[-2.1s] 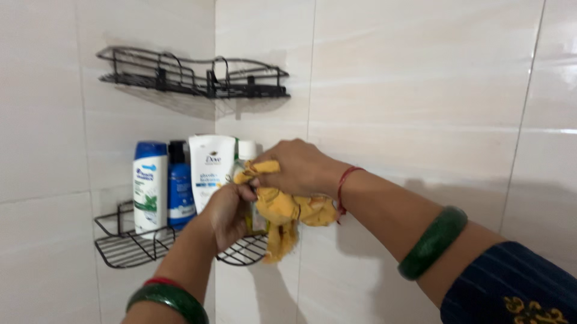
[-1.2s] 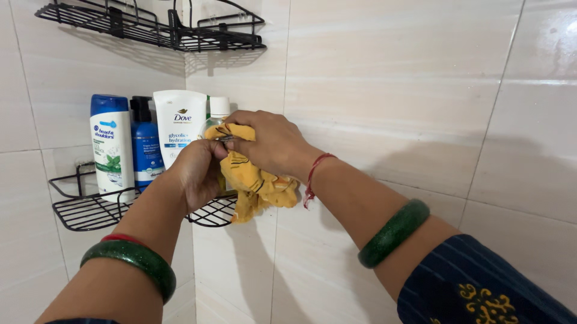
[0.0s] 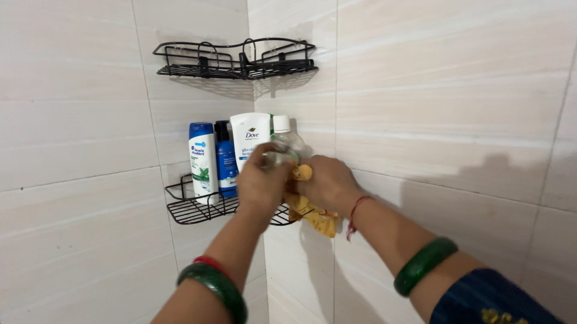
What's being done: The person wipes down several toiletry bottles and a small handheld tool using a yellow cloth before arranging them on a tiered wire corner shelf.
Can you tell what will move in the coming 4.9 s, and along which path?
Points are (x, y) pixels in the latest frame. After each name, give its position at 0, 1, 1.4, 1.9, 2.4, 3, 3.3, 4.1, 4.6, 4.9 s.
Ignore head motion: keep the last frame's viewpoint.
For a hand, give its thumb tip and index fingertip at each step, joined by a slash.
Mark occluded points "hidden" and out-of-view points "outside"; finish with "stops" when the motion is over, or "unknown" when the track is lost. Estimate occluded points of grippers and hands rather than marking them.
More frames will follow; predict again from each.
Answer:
yellow cloth: (311, 209) (352, 169) (350, 178) (359, 202) (326, 224) (322, 225) (321, 224) (332, 223) (338, 118) (419, 59)
small clear bottle of yellow oil: (284, 162) (364, 135) (349, 136) (280, 152) (270, 176) (271, 190) (271, 189) (278, 196) stops
left hand: (290, 163)/(280, 149) (343, 147)/(330, 126) (331, 159)/(321, 123) (286, 163)/(266, 145) (274, 183)/(257, 166) (274, 197)/(256, 186) (272, 197)/(251, 177) (308, 224)/(282, 189) (364, 100)/(328, 97) (424, 15)/(395, 31)
right hand: (294, 186)/(300, 181) (361, 117)/(338, 124) (349, 133)/(335, 136) (329, 179)/(325, 160) (290, 200)/(300, 177) (289, 204)/(303, 185) (288, 201)/(302, 186) (297, 190)/(316, 169) (360, 14)/(313, 73) outside

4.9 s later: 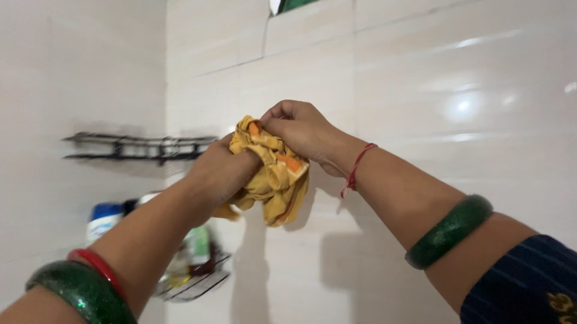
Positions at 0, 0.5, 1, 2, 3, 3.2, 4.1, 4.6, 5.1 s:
yellow cloth: (270, 173) (320, 113) (436, 51) outside outside outside (234, 100) (156, 149) (64, 208)
blue Ujala bottle with white cap: hidden outside outside outside outside outside outside outside (29, 86)
left hand: (267, 154)/(259, 154) (331, 63)/(325, 42) (440, 32)/outside outside outside outside outside/(242, 21) outside/(144, 43) (22, 51)/(74, 94)
right hand: (260, 119)/(262, 132) (347, 41)/(344, 70) outside outside outside outside outside (127, 50)/(153, 25) (34, 166)/(96, 128)

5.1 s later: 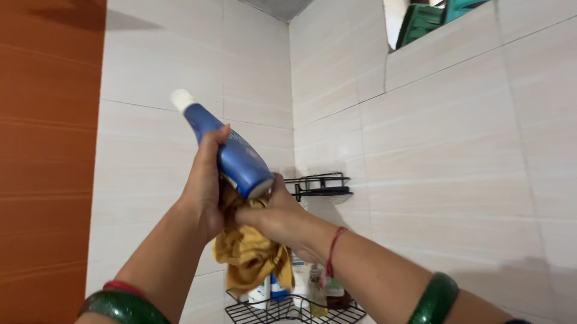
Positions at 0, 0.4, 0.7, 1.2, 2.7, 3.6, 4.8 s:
yellow cloth: (251, 252) (311, 258) (282, 212) (257, 215) (274, 267) (284, 233) (288, 260)
blue Ujala bottle with white cap: (230, 153) (211, 210) (247, 252) (267, 274) (243, 229) (269, 286) (253, 224)
left hand: (225, 127)/(247, 151) (204, 192)/(227, 200) (219, 230)/(261, 235) (246, 239)/(273, 235) (235, 220)/(265, 227) (265, 213)/(295, 219) (237, 204)/(247, 204)
right hand: (233, 218)/(262, 177) (293, 240)/(292, 214) (278, 206)/(307, 158) (253, 225)/(260, 214) (269, 273)/(279, 248) (273, 231)/(271, 215) (280, 211)/(270, 210)

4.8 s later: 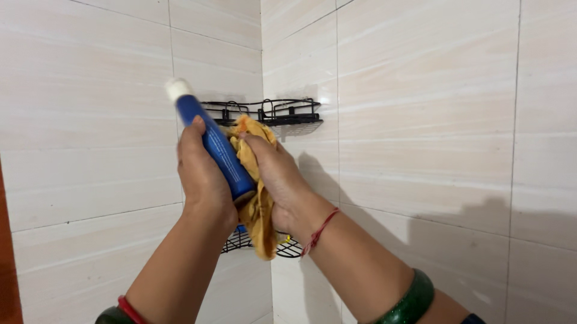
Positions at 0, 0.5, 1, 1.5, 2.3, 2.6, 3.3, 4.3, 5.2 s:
yellow cloth: (256, 184) (265, 216) (266, 213) (297, 129) (289, 182) (278, 207) (267, 152) (262, 216) (262, 183)
blue Ujala bottle with white cap: (216, 148) (235, 137) (248, 113) (272, 181) (241, 125) (235, 111) (230, 105) (222, 123) (226, 102)
left hand: (194, 123)/(210, 127) (250, 132)/(216, 124) (268, 129)/(228, 88) (270, 138)/(289, 168) (231, 106)/(246, 125) (262, 110)/(238, 110) (221, 98)/(241, 118) (223, 106)/(213, 120) (212, 62)/(239, 93)
right hand: (244, 132)/(235, 133) (274, 156)/(240, 161) (276, 160)/(253, 159) (278, 109)/(277, 113) (291, 132)/(286, 136) (294, 135)/(260, 146) (256, 185)/(246, 147) (270, 147)/(238, 158) (253, 110)/(240, 118)

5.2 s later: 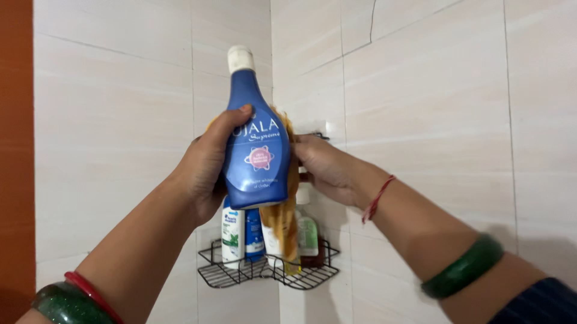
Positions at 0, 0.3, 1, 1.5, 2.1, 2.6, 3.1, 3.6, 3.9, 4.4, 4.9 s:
yellow cloth: (284, 212) (227, 181) (216, 129) (181, 107) (199, 140) (216, 145) (216, 145) (189, 142) (186, 143) (188, 142) (189, 133)
blue Ujala bottle with white cap: (254, 140) (226, 101) (220, 53) (251, 63) (251, 93) (251, 114) (254, 125) (258, 127) (258, 125) (256, 119) (256, 119)
left hand: (247, 108)/(264, 131) (242, 81)/(234, 104) (242, 37)/(222, 62) (222, 109)/(224, 104) (230, 130)/(224, 130) (224, 131)/(217, 130) (225, 131)/(218, 131) (228, 133)/(226, 129) (225, 132)/(225, 132) (227, 128)/(224, 124) (229, 123)/(234, 118)
right hand: (275, 146)/(262, 152) (257, 123)/(264, 98) (241, 80)/(263, 73) (259, 84)/(281, 71) (254, 106)/(269, 100) (253, 128)/(271, 125) (257, 140)/(270, 139) (265, 146)/(280, 135) (268, 147)/(281, 137) (263, 104)/(278, 94) (257, 139)/(262, 139)

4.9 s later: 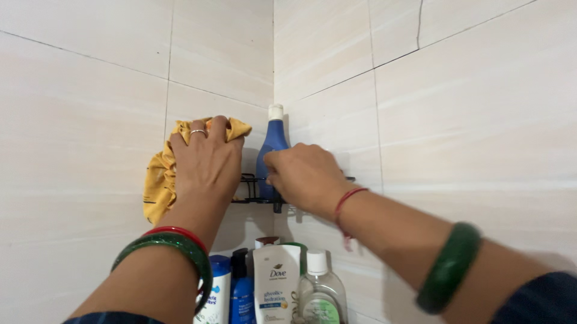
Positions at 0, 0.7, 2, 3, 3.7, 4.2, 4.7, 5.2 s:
yellow cloth: (171, 167) (135, 129) (343, 53) outside (512, 91) (492, 89) (493, 88) (446, 49)
left hand: (230, 153)/(236, 146) (206, 138)/(217, 137) (469, 38)/(457, 46) outside (569, 4)/(554, 13) (554, 10)/(547, 14) outside/(552, 5) (562, 0)/outside
right hand: (269, 178)/(276, 177) (255, 149)/(266, 147) (561, 16)/(575, 22) outside outside outside outside outside

